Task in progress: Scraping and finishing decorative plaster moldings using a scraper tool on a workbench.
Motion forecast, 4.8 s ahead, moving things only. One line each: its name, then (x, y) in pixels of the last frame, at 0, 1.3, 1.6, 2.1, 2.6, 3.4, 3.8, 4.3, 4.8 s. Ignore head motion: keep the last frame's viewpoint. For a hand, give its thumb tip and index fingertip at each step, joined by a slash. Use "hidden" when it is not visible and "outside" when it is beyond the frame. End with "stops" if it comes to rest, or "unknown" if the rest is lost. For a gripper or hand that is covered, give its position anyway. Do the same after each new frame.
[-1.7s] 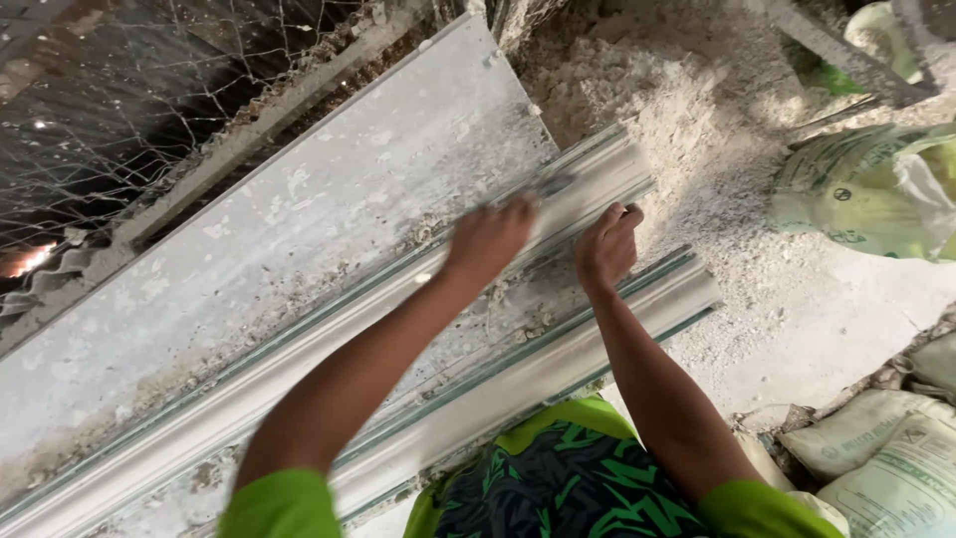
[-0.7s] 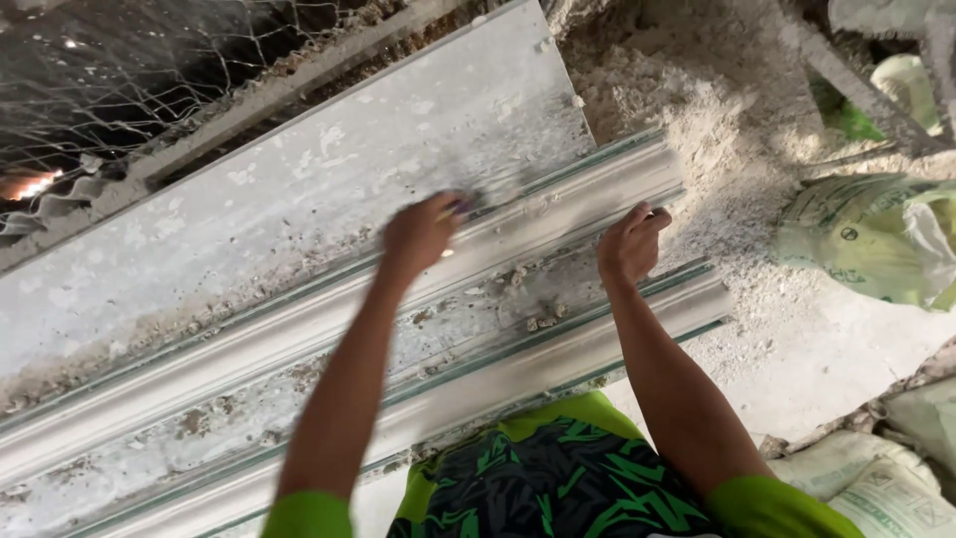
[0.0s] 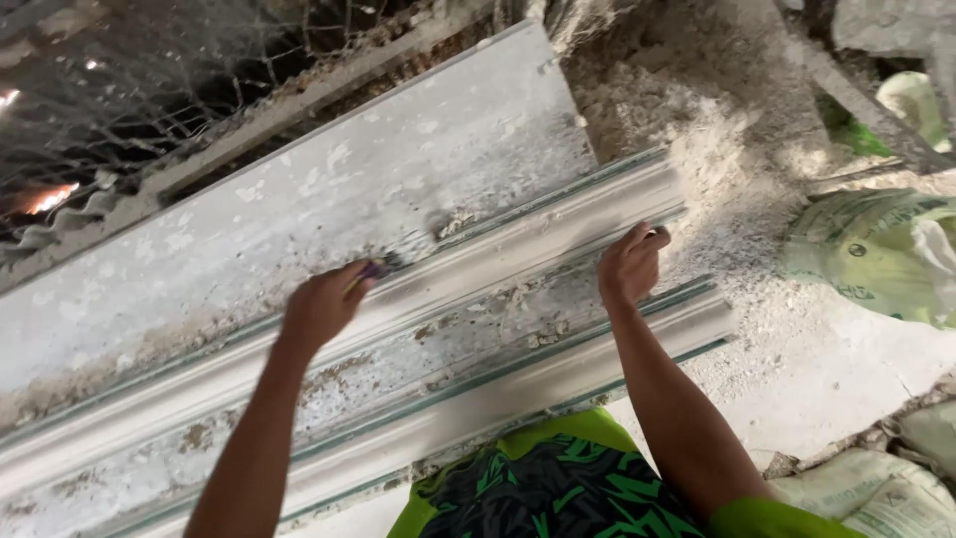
purple-handled metal scraper: (388, 265) (602, 160) (572, 167) (573, 102) (510, 113) (555, 119) (528, 58) (395, 292) (341, 478)
left hand: (370, 280)/(366, 259) (570, 170)/(584, 156) (547, 184)/(553, 180) (566, 103)/(567, 92) (509, 114)/(504, 113) (529, 132)/(529, 135) (498, 62)/(491, 78) (397, 318)/(378, 296) (354, 490)/(321, 472)
right hand: (645, 221)/(657, 228) (634, 221)/(642, 232) (631, 224)/(637, 235) (629, 230)/(640, 241) (628, 225)/(640, 236) (619, 220)/(628, 234) (615, 229)/(628, 240) (617, 214)/(626, 217) (417, 287)/(416, 262)

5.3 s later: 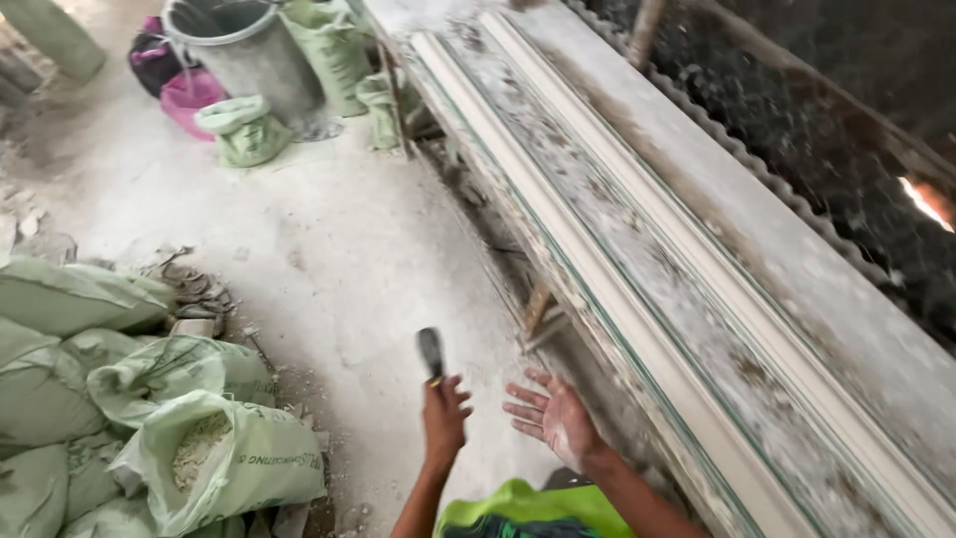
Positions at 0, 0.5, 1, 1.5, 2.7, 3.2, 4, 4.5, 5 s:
purple-handled metal scraper: (435, 372) (418, 337) (387, 187) (407, 64) (494, 33) (493, 31) (488, 28) (463, 12) outside
left hand: (449, 381)/(451, 380) (429, 340)/(432, 347) (388, 189)/(402, 204) (404, 68)/(404, 67) (480, 22)/(489, 15) (482, 29)/(485, 30) (476, 29)/(484, 28) (458, 13)/(465, 27) outside
right hand: (564, 373)/(526, 370) (460, 306)/(469, 321) (462, 141)/(461, 156) (455, 99)/(456, 111) (492, 36)/(500, 37) (490, 32)/(498, 34) (485, 28)/(493, 29) (458, 9)/(462, 16) (513, 84)/(516, 91)

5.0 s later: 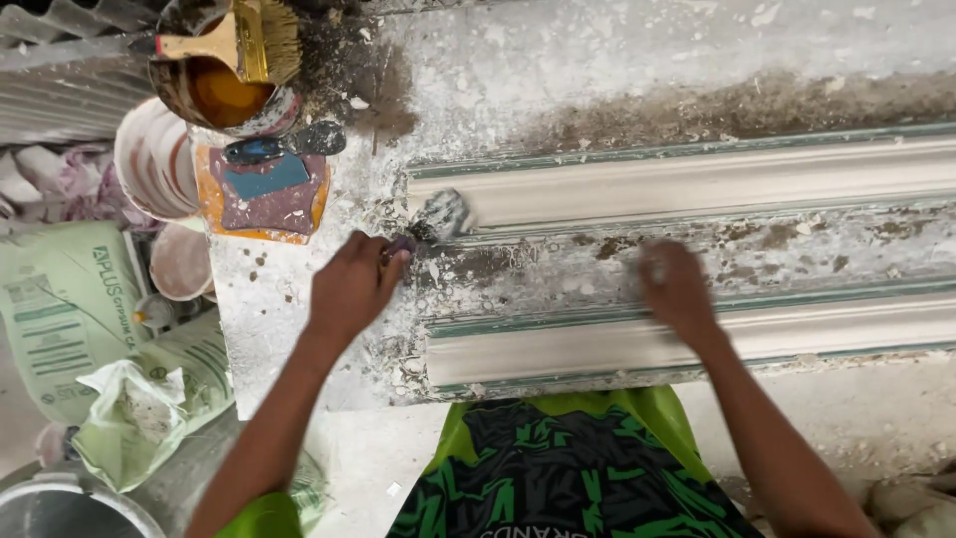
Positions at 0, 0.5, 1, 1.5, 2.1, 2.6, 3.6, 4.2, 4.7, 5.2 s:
purple-handled metal scraper: (417, 235) (434, 243) (457, 240) (439, 255) (507, 248) (515, 249) (515, 227) (576, 227) (727, 203) (750, 211)
left hand: (397, 250)/(389, 246) (415, 260)/(430, 239) (441, 254)/(455, 233) (392, 268)/(442, 249) (457, 271)/(489, 246) (469, 264)/(507, 240) (507, 240)/(505, 226) (572, 237)/(553, 234) (713, 211)/(708, 213) (740, 216)/(736, 206)
right hand: (641, 263)/(646, 261) (683, 255)/(759, 229) (682, 253)/(761, 223) (675, 253)/(755, 220) (673, 250)/(751, 219) (674, 248)/(752, 216) (665, 245)/(744, 218) (665, 249)/(742, 222) (677, 272)/(737, 235) (886, 265)/(917, 242)

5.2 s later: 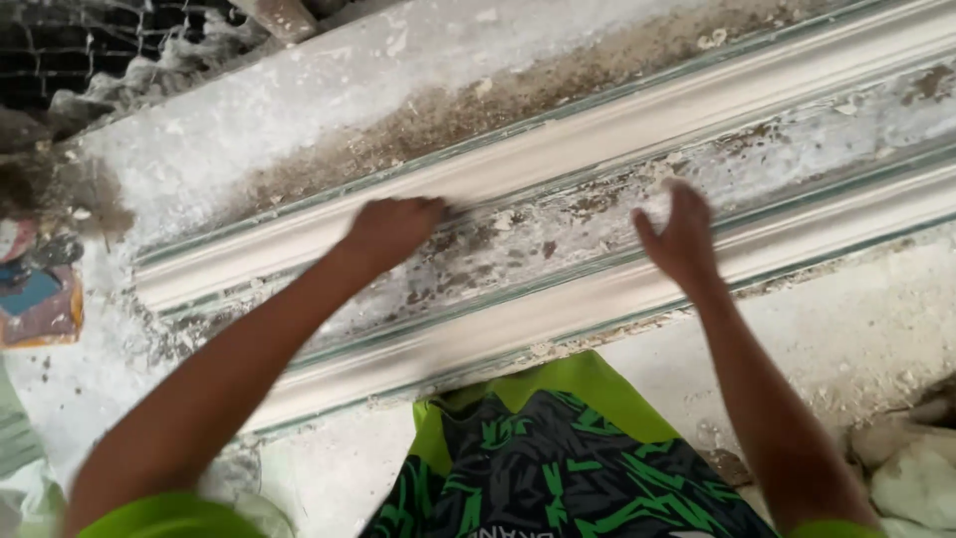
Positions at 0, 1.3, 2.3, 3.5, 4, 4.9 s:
purple-handled metal scraper: (447, 212) (439, 244) (695, 166) (738, 192) outside (787, 161)
left hand: (431, 222)/(436, 211) (422, 260)/(418, 246) (675, 173)/(683, 155) (699, 218)/(728, 187) (943, 142)/outside (786, 171)/(762, 163)
right hand: (636, 213)/(667, 179) (627, 215)/(703, 165) (820, 188)/(889, 140) (813, 209)/(884, 153) (802, 230)/(840, 186) (925, 193)/outside

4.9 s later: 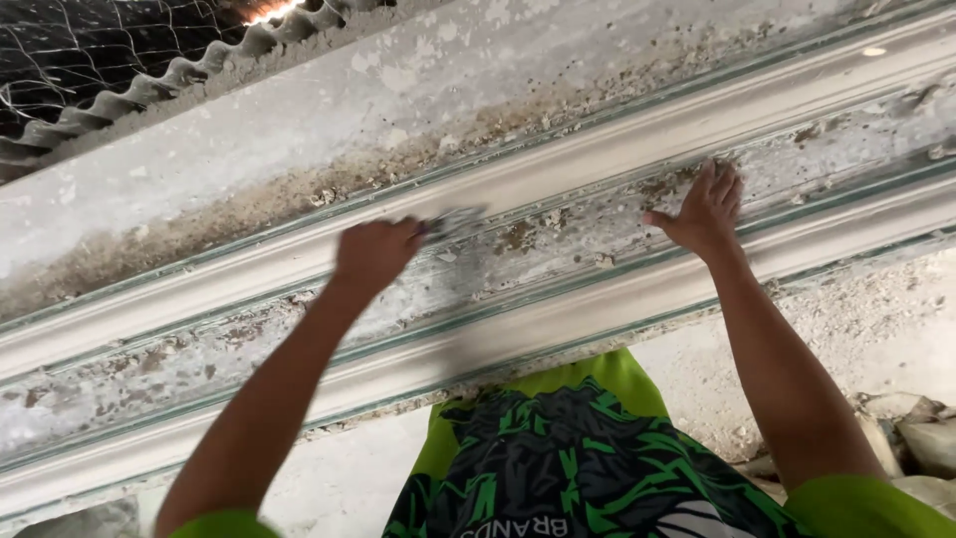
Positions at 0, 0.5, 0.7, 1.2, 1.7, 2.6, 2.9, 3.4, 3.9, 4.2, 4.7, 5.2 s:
purple-handled metal scraper: (433, 227) (489, 222) (390, 259) (661, 135) (544, 183) (714, 146) (667, 156) (817, 102) (877, 81) (831, 101) (819, 121) (839, 112)
left hand: (426, 239)/(412, 232) (486, 236)/(468, 232) (388, 273)/(379, 260) (659, 146)/(641, 144) (515, 203)/(533, 177) (706, 169)/(706, 145) (663, 166)/(648, 159) (809, 113)/(784, 118) (872, 90)/(846, 98) (806, 121)/(822, 100) (779, 141)/(815, 116) (805, 131)/(832, 105)
right hand: (642, 217)/(715, 158) (640, 222)/(713, 162) (635, 217)/(702, 159) (610, 224)/(665, 172) (824, 146)/(860, 107) (854, 133)/(901, 97) (872, 125)/(934, 87) (867, 124)/(935, 78) (871, 123)/(940, 74) (863, 126)/(928, 74) (872, 119)/(944, 65) (861, 123)/(918, 73)

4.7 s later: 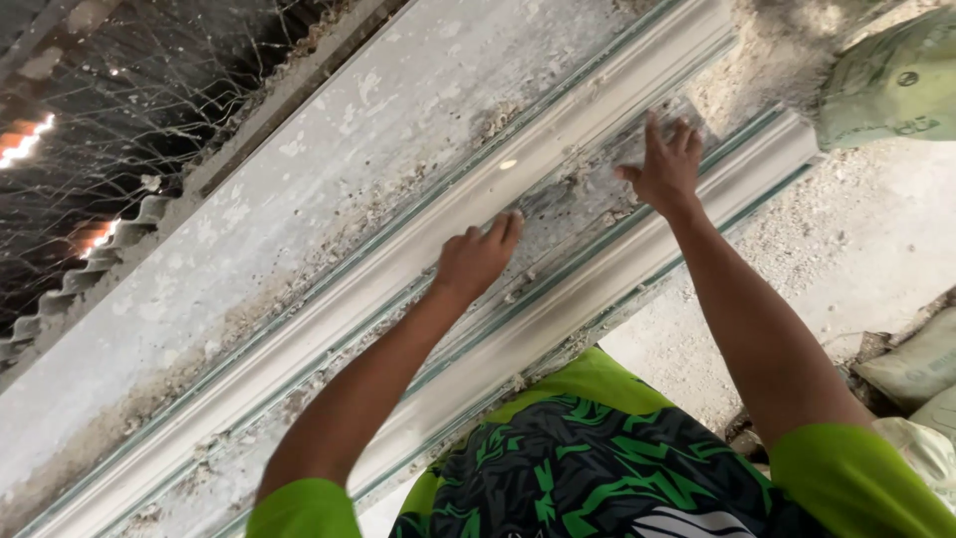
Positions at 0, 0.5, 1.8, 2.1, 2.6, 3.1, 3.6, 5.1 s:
purple-handled metal scraper: (518, 214) (526, 205) (547, 204) (544, 197) (546, 205) (555, 224) (522, 228) (475, 278)
left hand: (490, 242)/(511, 212) (502, 230)/(516, 201) (541, 219)/(535, 199) (540, 218)/(529, 197) (543, 232)/(530, 207) (551, 249)/(539, 222) (522, 253)/(506, 231) (476, 296)/(467, 288)
right hand: (615, 170)/(656, 104) (609, 175)/(644, 113) (605, 183)/(638, 123) (602, 181)/(636, 124) (602, 187)/(633, 130) (598, 184)/(629, 127) (580, 194)/(611, 140) (610, 202)/(616, 196)

